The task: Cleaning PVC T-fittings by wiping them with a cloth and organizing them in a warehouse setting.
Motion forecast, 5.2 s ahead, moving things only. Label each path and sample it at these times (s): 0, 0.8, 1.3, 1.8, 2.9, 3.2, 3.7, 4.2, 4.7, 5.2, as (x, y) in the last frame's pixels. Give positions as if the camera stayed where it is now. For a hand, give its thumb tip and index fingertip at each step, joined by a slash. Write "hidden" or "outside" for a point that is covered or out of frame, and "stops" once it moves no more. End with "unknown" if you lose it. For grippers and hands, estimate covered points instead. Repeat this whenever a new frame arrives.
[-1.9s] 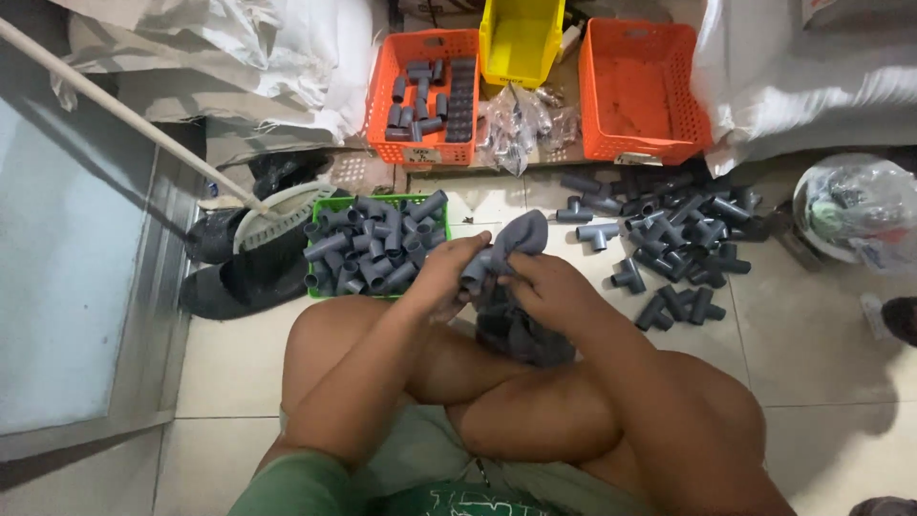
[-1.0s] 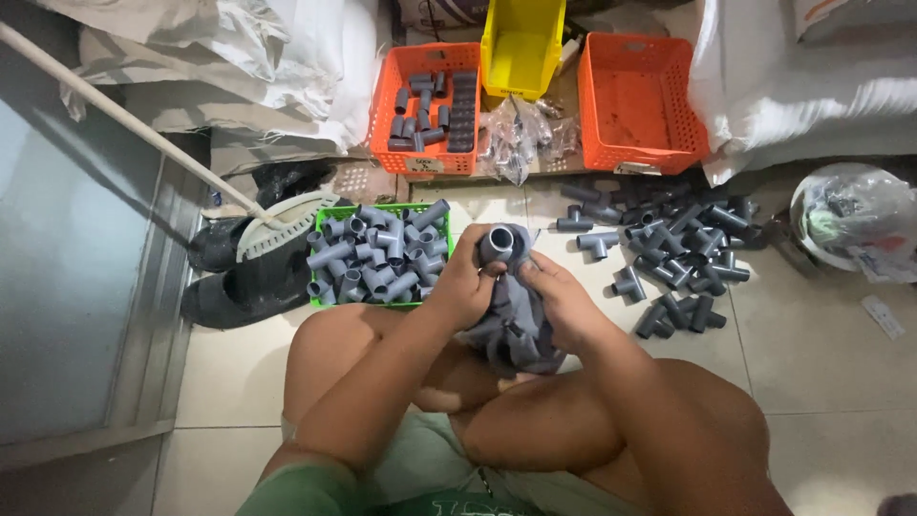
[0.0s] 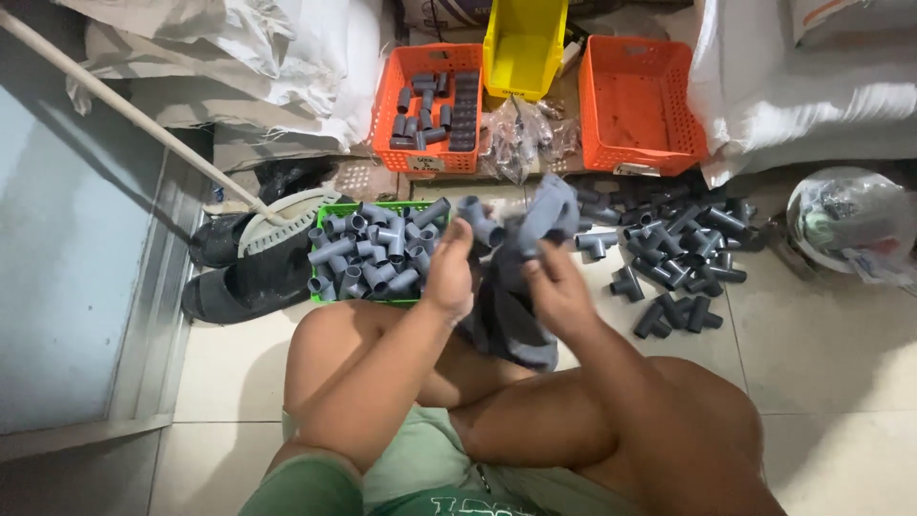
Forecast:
gray cloth: (524, 272) (516, 241) (518, 266) (526, 289) (523, 291) (525, 274) (527, 286) (521, 305) (515, 282) (518, 287)
gray PVC T-fitting: (483, 225) (470, 231) (498, 262) (500, 244) (503, 240) (503, 227) (504, 235) (503, 255) (484, 228) (498, 242)
left hand: (459, 219)/(482, 205) (467, 247)/(488, 191) (479, 228)/(496, 235) (484, 242)/(488, 231) (506, 243)/(496, 227) (502, 235)/(492, 236) (511, 252)/(502, 239) (515, 263)/(501, 246) (485, 223)/(481, 223) (520, 255)/(503, 236)
right hand: (534, 265)/(521, 257) (493, 289)/(501, 279) (526, 270)/(526, 263) (544, 248)/(536, 232) (537, 249)/(526, 242) (537, 249)/(529, 237) (527, 257)/(544, 251) (521, 257)/(510, 264) (515, 272)/(518, 265) (526, 256)/(520, 252)

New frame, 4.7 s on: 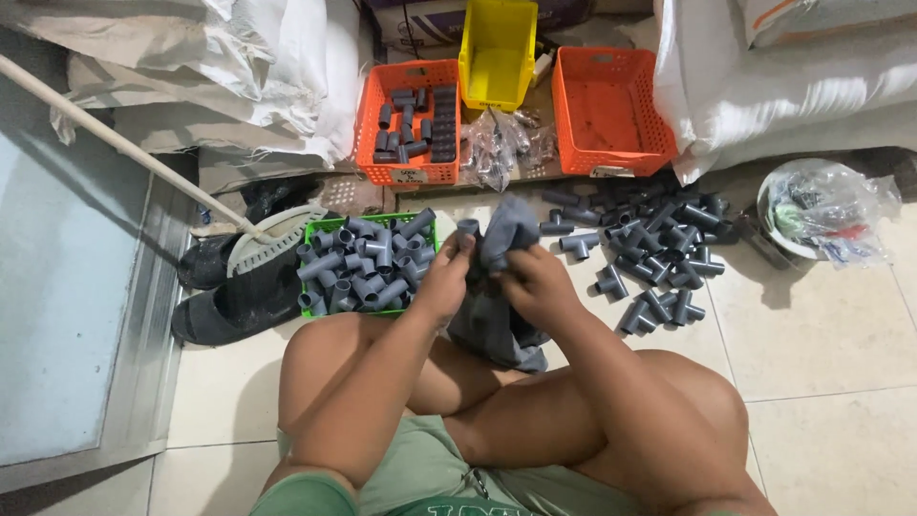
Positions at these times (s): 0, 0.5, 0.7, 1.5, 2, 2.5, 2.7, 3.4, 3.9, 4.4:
gray cloth: (502, 287) (504, 291) (507, 300) (503, 312) (513, 278) (507, 281) (510, 288) (573, 268) (684, 238) (847, 260)
gray PVC T-fitting: (470, 236) (483, 249) (487, 255) (477, 253) (482, 229) (478, 237) (479, 252) (366, 280) (366, 264) hidden
left hand: (470, 231)/(466, 233) (505, 261)/(488, 243) (508, 275)/(492, 245) (498, 265)/(484, 243) (486, 242)/(472, 233) (485, 250)/(474, 223) (484, 261)/(478, 235) (375, 298)/(372, 279) (391, 303)/(389, 280) (536, 276)/(535, 262)
right hand: (501, 276)/(503, 270) (510, 260)/(504, 257) (524, 255)/(510, 236) (518, 263)/(502, 269) (504, 278)/(516, 277) (504, 265)/(505, 283) (509, 258)/(509, 252) (599, 216)/(592, 197) (809, 207)/(781, 177) outside/(915, 215)

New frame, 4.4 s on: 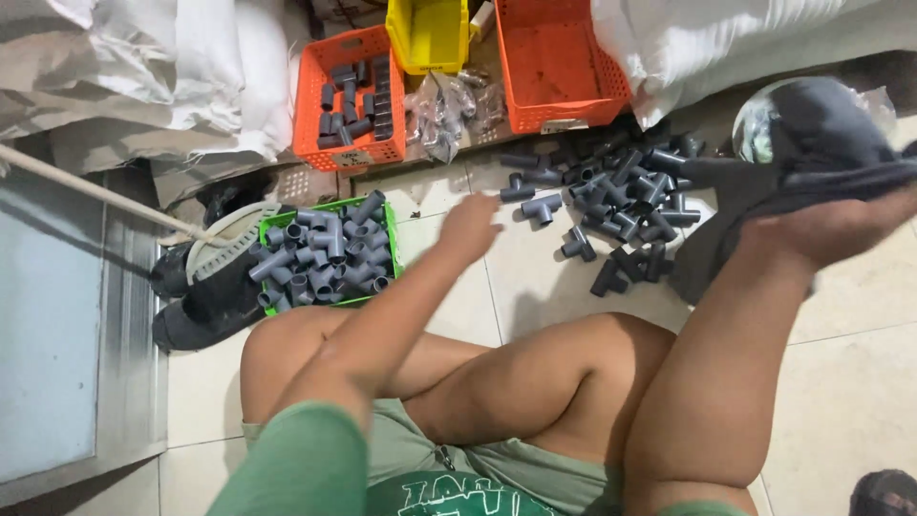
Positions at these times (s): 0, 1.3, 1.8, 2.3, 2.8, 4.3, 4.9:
gray cloth: (795, 172) (452, 230) (449, 248) (445, 260) (444, 234) (452, 273) (447, 256)
gray PVC T-fitting: (542, 209) (425, 222) (413, 224) (392, 221) (372, 218) (422, 245) (417, 242)
left hand: (495, 230)/(493, 215) (430, 234)/(420, 207) (398, 215)/(417, 230) (396, 222)/(404, 222) (361, 224)/(383, 214) (426, 276)/(420, 234) (444, 271)/(418, 225)
right hand: outside/(870, 107) (444, 248)/(447, 237) (455, 260)/(449, 260) (448, 259)/(428, 248) (457, 250)/(439, 225) (453, 226)/(441, 208) (450, 251)/(457, 252)

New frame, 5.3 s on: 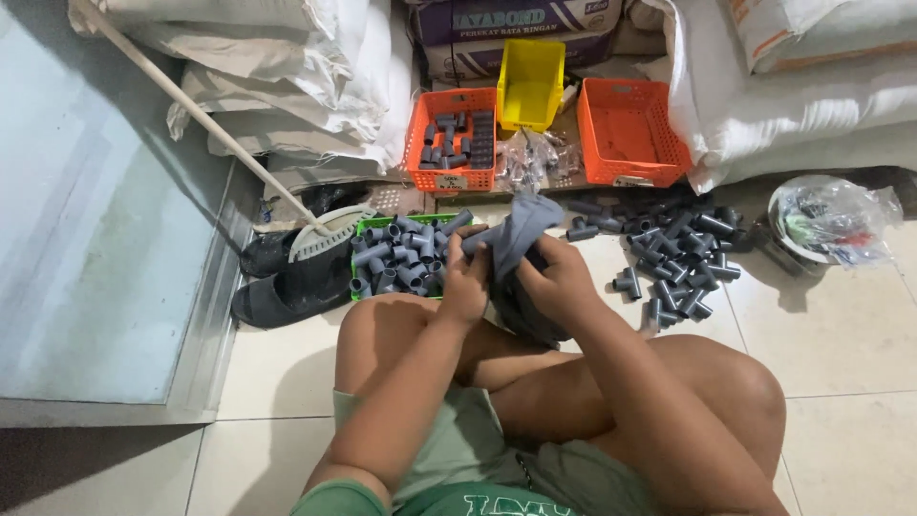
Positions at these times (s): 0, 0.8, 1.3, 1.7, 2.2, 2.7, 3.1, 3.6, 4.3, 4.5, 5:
gray cloth: (521, 258) (509, 275) (516, 252) (512, 271) (511, 281) (513, 289) (531, 246) (522, 256) (545, 245) (516, 246) (511, 254)
gray PVC T-fitting: (479, 244) (474, 252) (494, 247) (496, 255) (495, 259) (484, 257) (491, 223) (494, 239) (492, 250) (489, 258) (493, 248)
left hand: (488, 239)/(488, 231) (477, 239)/(479, 237) (488, 253)/(496, 238) (499, 290)/(500, 259) (503, 269)/(497, 254) (491, 257)/(484, 247) (497, 226)/(493, 227) (495, 242)/(495, 239) (501, 257)/(489, 245) (502, 265)/(496, 250) (499, 254)/(492, 233)
right hand: (513, 257)/(519, 263) (524, 278)/(532, 280) (519, 275)/(512, 266) (520, 291)/(507, 272) (525, 273)/(520, 255) (512, 272)/(527, 250) (518, 243)/(522, 223) (520, 255)/(518, 248) (557, 255)/(545, 235) (524, 260)/(514, 252) (509, 268)/(500, 266)

